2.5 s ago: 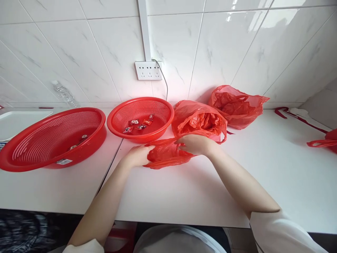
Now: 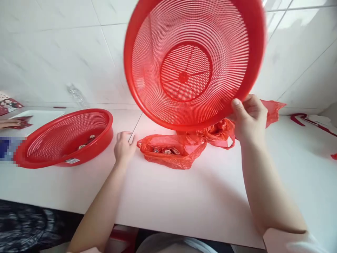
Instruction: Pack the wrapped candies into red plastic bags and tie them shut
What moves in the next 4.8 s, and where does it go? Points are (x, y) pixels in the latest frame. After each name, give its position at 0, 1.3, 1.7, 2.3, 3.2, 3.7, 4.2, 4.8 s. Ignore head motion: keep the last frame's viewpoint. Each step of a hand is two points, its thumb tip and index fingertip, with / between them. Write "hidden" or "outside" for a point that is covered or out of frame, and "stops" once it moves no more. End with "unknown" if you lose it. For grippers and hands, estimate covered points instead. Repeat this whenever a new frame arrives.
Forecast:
red plastic colander basket: (192, 63) (25, 184) (65, 144) stops
red plastic colander basket: (66, 138) (149, 118) (151, 113) stops
red plastic bag: (171, 151) (171, 151) (171, 151) (174, 152) (181, 145) (180, 141) (192, 146) (194, 144)
left hand: (137, 136)/(132, 133) (144, 141)/(139, 126) (133, 135)/(129, 132) (147, 141)/(144, 143) (193, 126)/(189, 129) (179, 110)/(184, 114) (189, 121)/(192, 123) (167, 128)/(161, 138)
right hand: (235, 101)/(235, 102) (79, 168)/(89, 167) (88, 185)/(89, 174) (205, 140)/(200, 136) (192, 118)/(184, 116) (198, 127)/(198, 128) (192, 115)/(180, 112) (219, 126)/(211, 130)

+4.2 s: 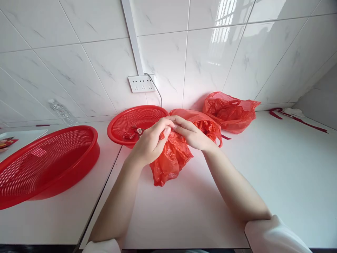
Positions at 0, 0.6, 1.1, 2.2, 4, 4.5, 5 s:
red plastic bag: (170, 158) (176, 154) (175, 157) outside stops
red plastic bag: hidden hidden hidden hidden (166, 173) (178, 87) (223, 126)
red bag stuffed with spare bags: (201, 124) (201, 124) (201, 124) (201, 124) hidden (195, 125) (189, 130)
left hand: (171, 130)/(175, 132) (153, 139)/(149, 149) (159, 145)/(151, 151) (152, 143)/(150, 140) (163, 163)/(165, 163) (172, 96)/(167, 91) (213, 118)/(208, 114)
right hand: (174, 125)/(163, 122) (203, 131)/(195, 135) (181, 145)/(178, 140) (247, 130)/(239, 129) unknown

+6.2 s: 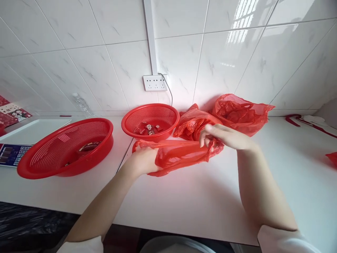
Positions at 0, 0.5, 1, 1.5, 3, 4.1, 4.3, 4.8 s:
red plastic colander basket: (67, 148) (67, 148) (67, 148) (67, 148) (67, 148) (103, 131) (114, 129) (142, 123)
red plastic colander basket: (151, 122) (151, 122) (151, 122) (150, 122) (152, 115) (143, 93) (93, 119) (37, 181)
red plastic bag: (176, 155) (167, 155) (169, 159) (155, 154) (151, 152) (149, 154) stops
right hand: (204, 128)/(204, 145) (179, 161)/(175, 161) (186, 159)/(183, 159) (173, 122)/(174, 127) (198, 126)/(192, 121) (199, 117)/(192, 114) (167, 131)/(161, 129) (87, 162)/(89, 165)

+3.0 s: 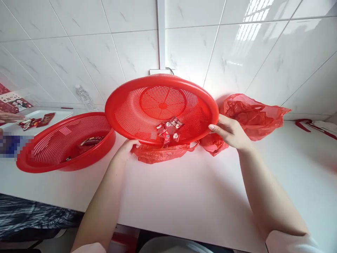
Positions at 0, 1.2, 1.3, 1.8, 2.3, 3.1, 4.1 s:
red plastic colander basket: (67, 143) (108, 125) (121, 123) (149, 119) (151, 114) stops
red plastic colander basket: (162, 111) (155, 85) (99, 111) (35, 177) (59, 151) stops
red plastic bag: (163, 153) (161, 155) (161, 155) (161, 155) (161, 155) (177, 130) (184, 142)
left hand: (140, 144)/(135, 145) (133, 132)/(130, 131) unknown
right hand: (211, 125)/(203, 120) (213, 116)/(205, 113) (177, 130)/(172, 127) (90, 158)/(91, 162) (102, 170)/(101, 170) (222, 99)/(220, 107) (200, 119)/(200, 117)

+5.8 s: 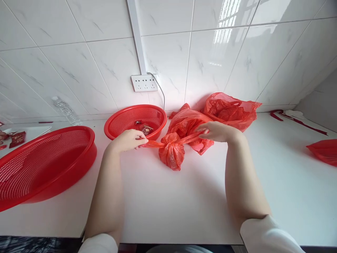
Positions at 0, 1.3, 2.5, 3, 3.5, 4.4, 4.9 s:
red plastic bag: (172, 150) (313, 152) stops
red plastic bag: hidden hidden (217, 129) (186, 163) (171, 156) (174, 161) (166, 164)
red bag stuffed with spare bags: (191, 128) (191, 128) (187, 114) (186, 123) stops
left hand: (148, 142)/(145, 144) (149, 138)/(148, 139) (180, 118)/(185, 116) (169, 151)/(168, 162) (168, 156)/(161, 159) (153, 162)/(160, 145) (161, 164)/(169, 156)

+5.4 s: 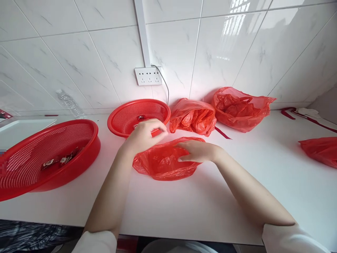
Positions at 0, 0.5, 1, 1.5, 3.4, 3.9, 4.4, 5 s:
red plastic colander basket: (138, 117) (138, 118) (158, 101) (181, 91) (14, 140) (32, 148) (43, 154) (43, 154)
red plastic colander basket: (47, 157) (47, 157) (47, 157) (47, 157) hidden (137, 120) stops
red plastic bag: (170, 158) (172, 157) (172, 157) (175, 156) (161, 155) (161, 155) (161, 155) (172, 152)
left hand: (165, 135)/(165, 134) (151, 136)/(156, 134) (156, 137)/(167, 137) (148, 150)/(140, 150) unknown

